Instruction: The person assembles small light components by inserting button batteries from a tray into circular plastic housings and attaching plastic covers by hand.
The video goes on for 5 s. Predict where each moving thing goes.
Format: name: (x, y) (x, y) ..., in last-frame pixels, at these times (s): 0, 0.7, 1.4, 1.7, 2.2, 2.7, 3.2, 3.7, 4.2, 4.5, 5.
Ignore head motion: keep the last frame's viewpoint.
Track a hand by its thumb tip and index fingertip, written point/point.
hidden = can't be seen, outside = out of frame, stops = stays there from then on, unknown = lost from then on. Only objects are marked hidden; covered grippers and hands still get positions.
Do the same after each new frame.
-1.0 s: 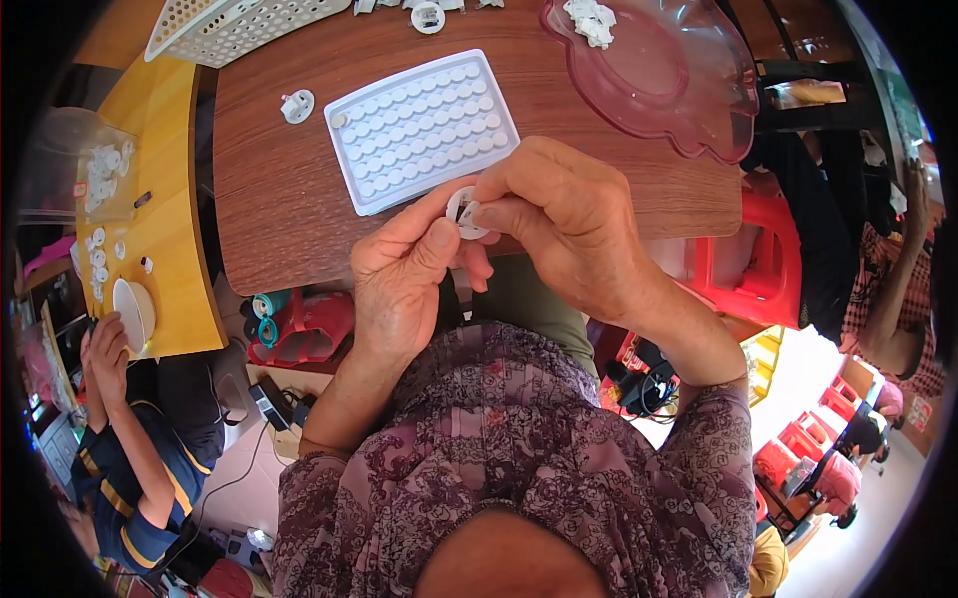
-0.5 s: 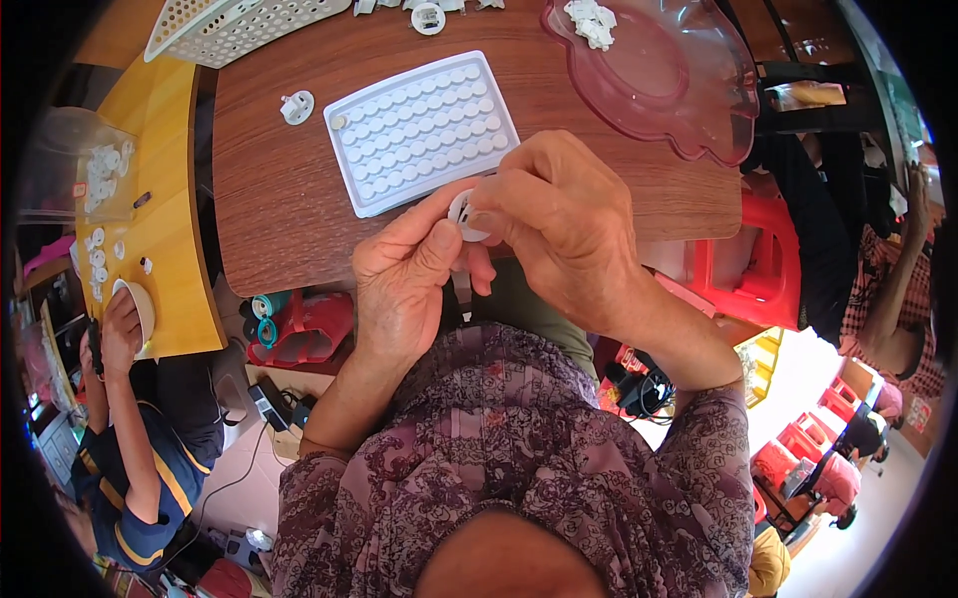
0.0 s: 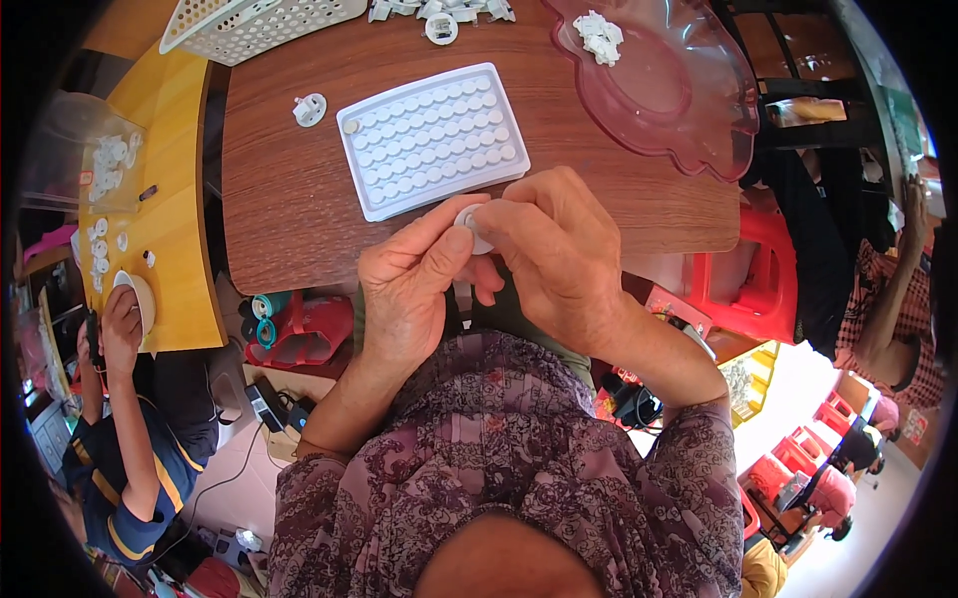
round white plastic light housing: (473, 229) (461, 242) outside hidden hidden hidden hidden hidden hidden hidden hidden
round white plastic light housing: (310, 109) (310, 109) (310, 109) (310, 109) (310, 109) (287, 106) (290, 117) (354, 199) (359, 231) (383, 216) (422, 233)
left hand: (459, 230)/(480, 199) (451, 241)/(458, 208) outside outside/(485, 578) outside (302, 97)/(279, 81) (275, 119)/(284, 107) (312, 205)/(354, 161) (312, 224)/(353, 189) (328, 217)/(380, 179) (371, 225)/(429, 196)
right hand: (499, 235)/(492, 216) (480, 241)/(488, 236) (487, 219)/(479, 193) (447, 183)/(440, 160) (451, 216)/(442, 194) outside (441, 467)/(409, 442) (407, 199)/(398, 169) (451, 173)/(445, 155) (538, 80)/(539, 67) (618, 53)/(622, 44)

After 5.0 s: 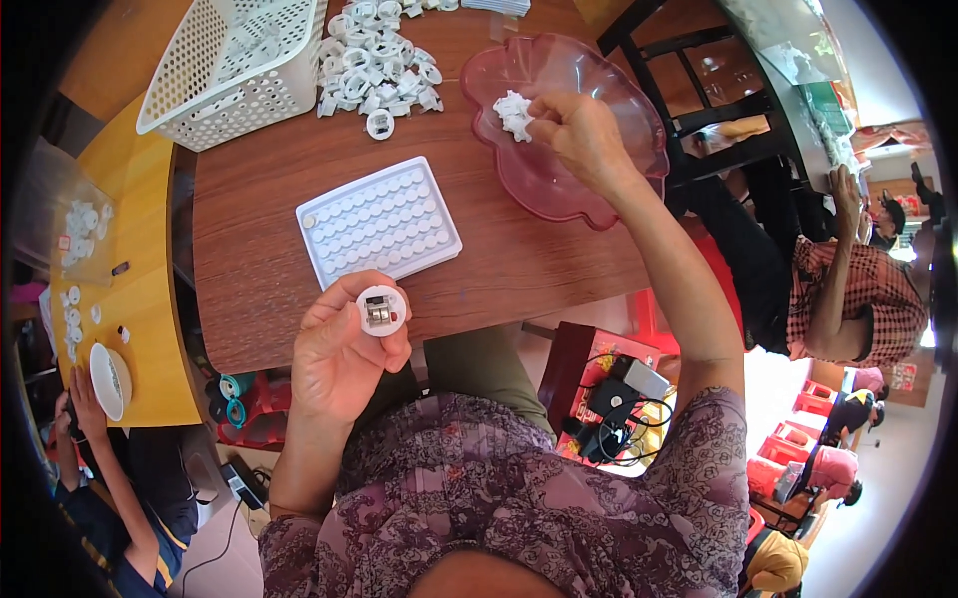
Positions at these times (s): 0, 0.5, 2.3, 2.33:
round white plastic light housing: (380, 311) (394, 305) (424, 317) (424, 316)
left hand: (340, 307)/(383, 280) (358, 297)/(397, 276) (412, 308)/(428, 293) (412, 307)/(428, 294)
right hand: (536, 126)/(539, 117) (533, 130)/(534, 116) (450, 315)/(441, 298) (448, 314)/(439, 294)

